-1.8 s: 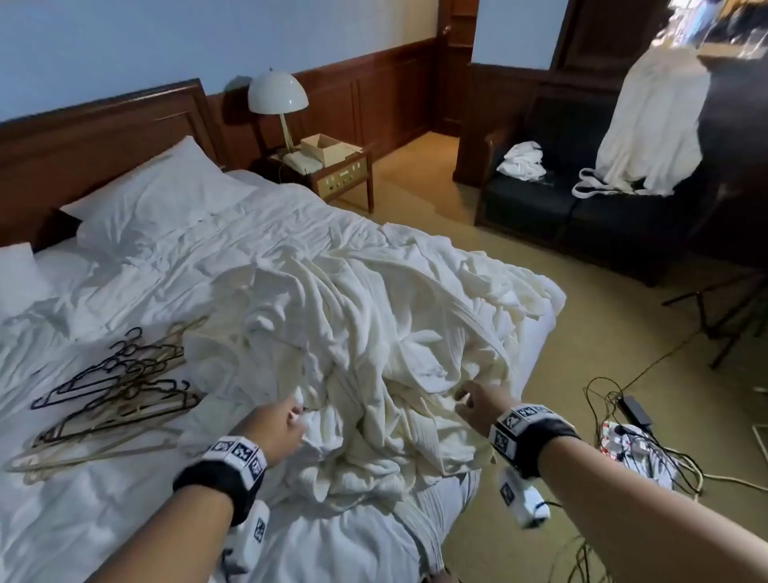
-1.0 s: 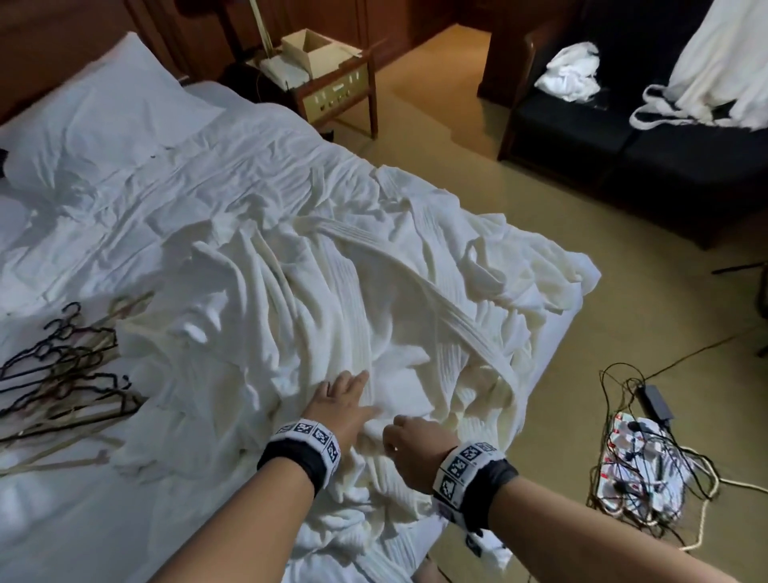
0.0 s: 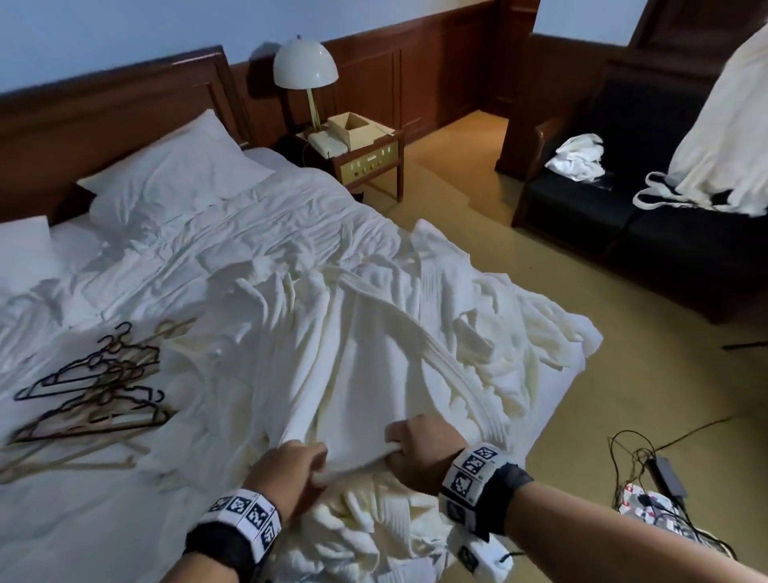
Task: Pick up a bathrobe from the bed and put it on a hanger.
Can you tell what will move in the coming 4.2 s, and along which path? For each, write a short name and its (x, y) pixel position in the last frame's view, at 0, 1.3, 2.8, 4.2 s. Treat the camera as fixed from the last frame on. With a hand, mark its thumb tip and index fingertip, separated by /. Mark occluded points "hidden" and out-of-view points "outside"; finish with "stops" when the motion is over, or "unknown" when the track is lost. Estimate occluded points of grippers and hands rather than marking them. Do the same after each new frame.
white bathrobe: (366, 379) (327, 418) outside (89, 575)
left hand: (329, 478)/(317, 472) (221, 533)/(245, 527) outside outside
right hand: (393, 454)/(395, 449) (406, 424)/(411, 428) outside (34, 516)/(46, 507)

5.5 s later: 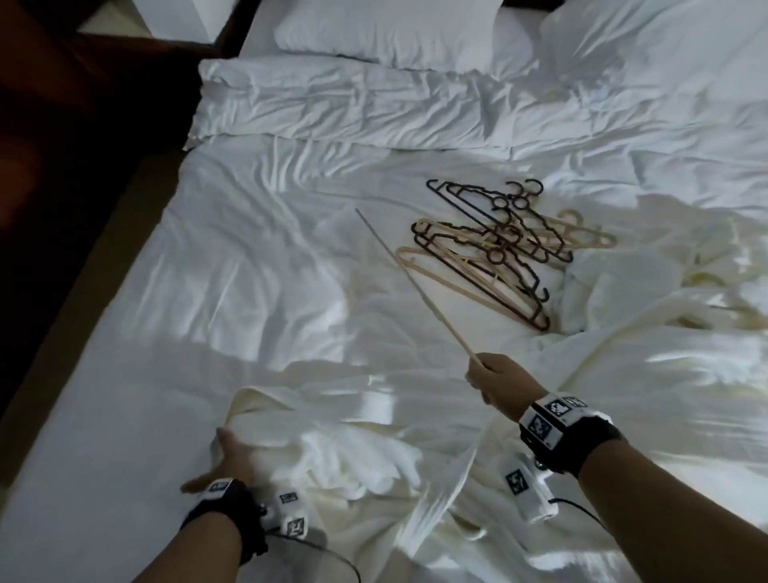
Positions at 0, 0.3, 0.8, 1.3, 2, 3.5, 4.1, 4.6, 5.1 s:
white bathrobe: (444, 469) (419, 503) outside hidden outside outside outside outside outside
beige plastic hanger: (422, 295) (425, 344) (77, 332) hidden outside outside outside outside outside
left hand: (234, 423)/(217, 464) (220, 440)/(223, 443) outside unknown
right hand: (464, 369)/(480, 383) (471, 436)/(517, 457) outside/(181, 494) outside outside outside outside outside outside

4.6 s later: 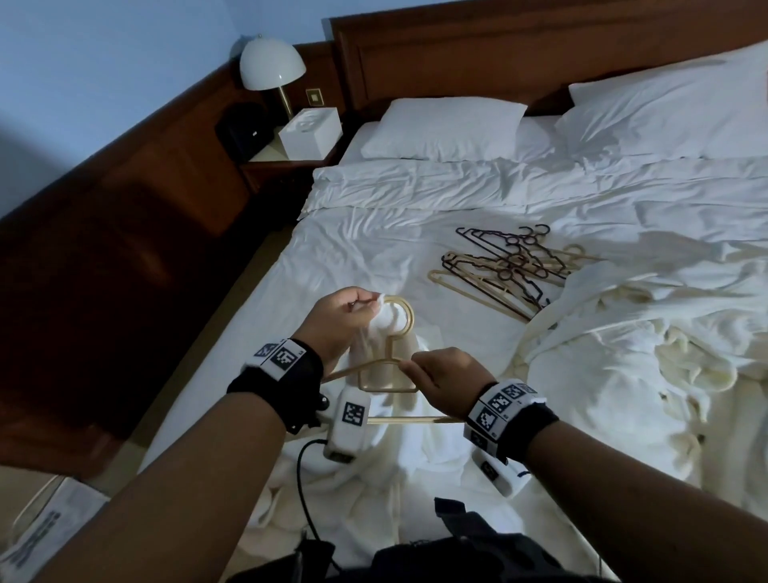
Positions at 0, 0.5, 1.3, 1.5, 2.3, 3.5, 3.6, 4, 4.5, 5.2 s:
white bathrobe: (402, 469) (375, 490) (351, 520) (339, 513) (269, 476) (300, 464) (299, 459) (302, 484) (377, 496) (189, 480)
beige plastic hanger: (386, 385) (366, 405) (356, 428) (345, 420) (285, 401) (270, 378) (266, 369) (307, 376) (345, 423) (137, 360)
left hand: (380, 301)/(384, 302) (358, 333)/(368, 328) (329, 357)/(344, 356) (316, 358)/(335, 348) (281, 361)/(287, 323) (241, 369)/(244, 345) (245, 361)/(249, 338) (279, 372)/(287, 355) (255, 428)/(262, 411) (76, 403)/(70, 378)
right hand: (403, 361)/(426, 382) (379, 391)/(408, 403) (373, 404)/(403, 418) (359, 392)/(392, 409) (296, 383)/(332, 399) (362, 383)/(360, 362) (345, 409)/(347, 382) (313, 369)/(332, 342) (376, 393)/(393, 368) (127, 343)/(169, 333)

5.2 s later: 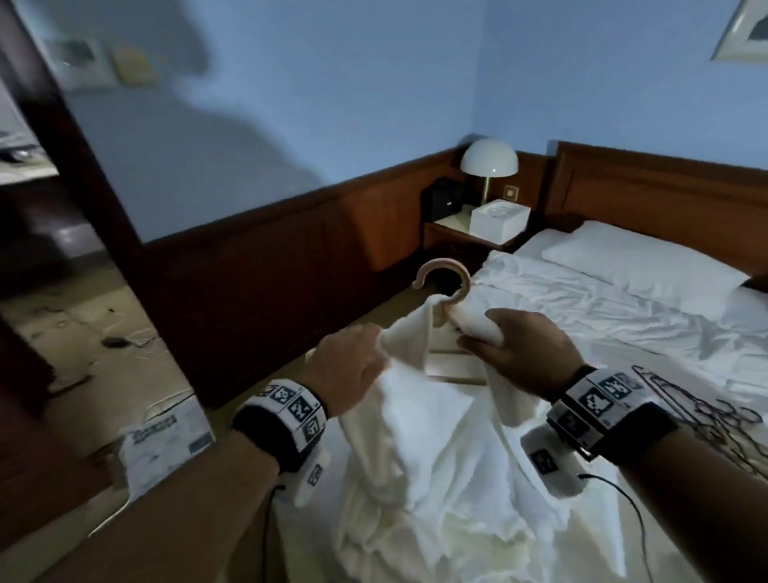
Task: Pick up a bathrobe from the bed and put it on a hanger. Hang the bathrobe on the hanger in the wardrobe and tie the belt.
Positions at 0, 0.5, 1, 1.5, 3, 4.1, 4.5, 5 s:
white bathrobe: (450, 469) outside hidden hidden hidden hidden hidden hidden
beige plastic hanger: (446, 355) outside hidden hidden hidden hidden hidden hidden
left hand: (386, 362)/(382, 341) outside unknown
right hand: (460, 341)/(486, 347) outside unknown

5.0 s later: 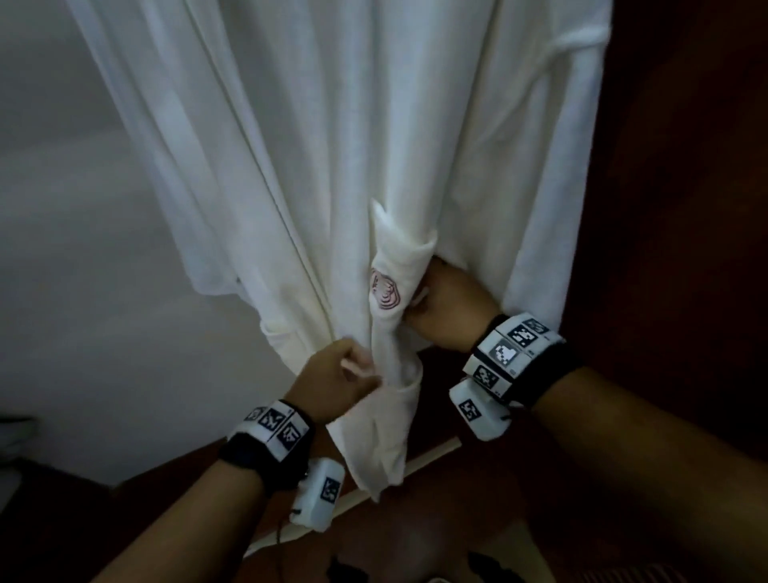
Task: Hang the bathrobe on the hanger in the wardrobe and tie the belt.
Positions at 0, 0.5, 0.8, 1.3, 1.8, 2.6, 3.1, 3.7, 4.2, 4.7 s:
white bathrobe: (366, 216) (346, 248) (336, 269) (376, 298) (388, 231) (322, 242) (275, 282) (278, 287) (274, 291) (338, 286)
white bathrobe belt: hidden hidden (345, 398) (426, 468) (413, 449) (373, 447) (376, 384) (372, 403) (359, 385) (445, 414)
left hand: (386, 383)/(364, 368) (294, 361)/(289, 351) (289, 386)/(279, 364) (357, 351)/(341, 343) (326, 338)/(337, 329) (284, 313)/(249, 278) (302, 381)/(296, 339) (328, 368)/(314, 380) (324, 464)/(327, 422) (192, 345)/(187, 350)
right hand: (393, 307)/(394, 280) (375, 361)/(370, 334) (327, 410)/(340, 399) (412, 493)/(375, 416) (397, 456)/(373, 439) (348, 407)/(361, 420) (335, 414)/(355, 428) (312, 436)/(345, 421) (323, 407)/(325, 416) (472, 362)/(461, 359)

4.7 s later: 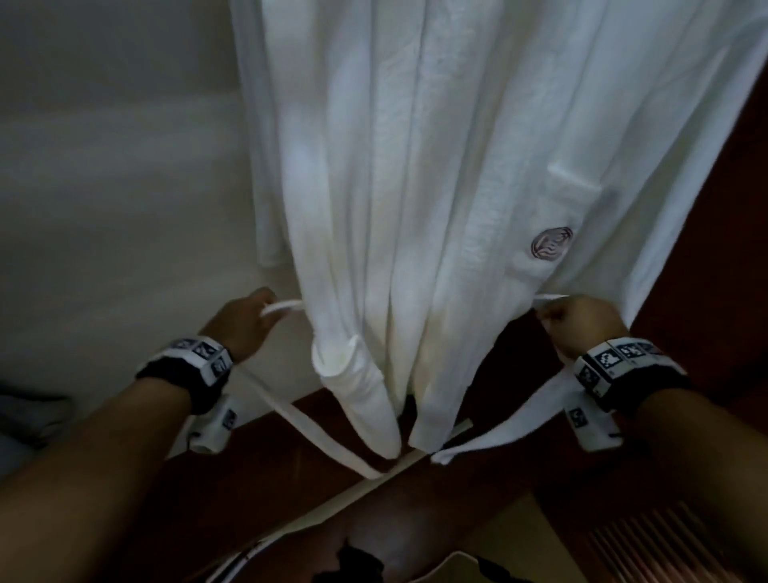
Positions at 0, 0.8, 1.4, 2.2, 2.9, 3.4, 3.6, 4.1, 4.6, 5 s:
white bathrobe belt: (540, 361) (549, 369) (633, 338) (656, 401) (475, 531) (428, 503) (428, 494) (417, 483) (405, 469) (403, 409)
left hand: (285, 307)/(276, 314) (233, 270)/(230, 266) (304, 306)/(282, 303) (346, 422)/(380, 400) (439, 451)/(393, 462) (432, 508)/(428, 512) (440, 519)/(428, 523) (420, 508)/(411, 503) (391, 476)/(386, 468) (334, 450)/(337, 448)
right hand: (551, 320)/(537, 318) (556, 300)/(544, 307) (645, 358)/(650, 359) (712, 413)/(675, 402) (504, 550)/(504, 515) (433, 511)/(462, 485) (431, 508)/(452, 475) (430, 507)/(430, 432) (416, 517)/(421, 447) (547, 353)/(502, 305)

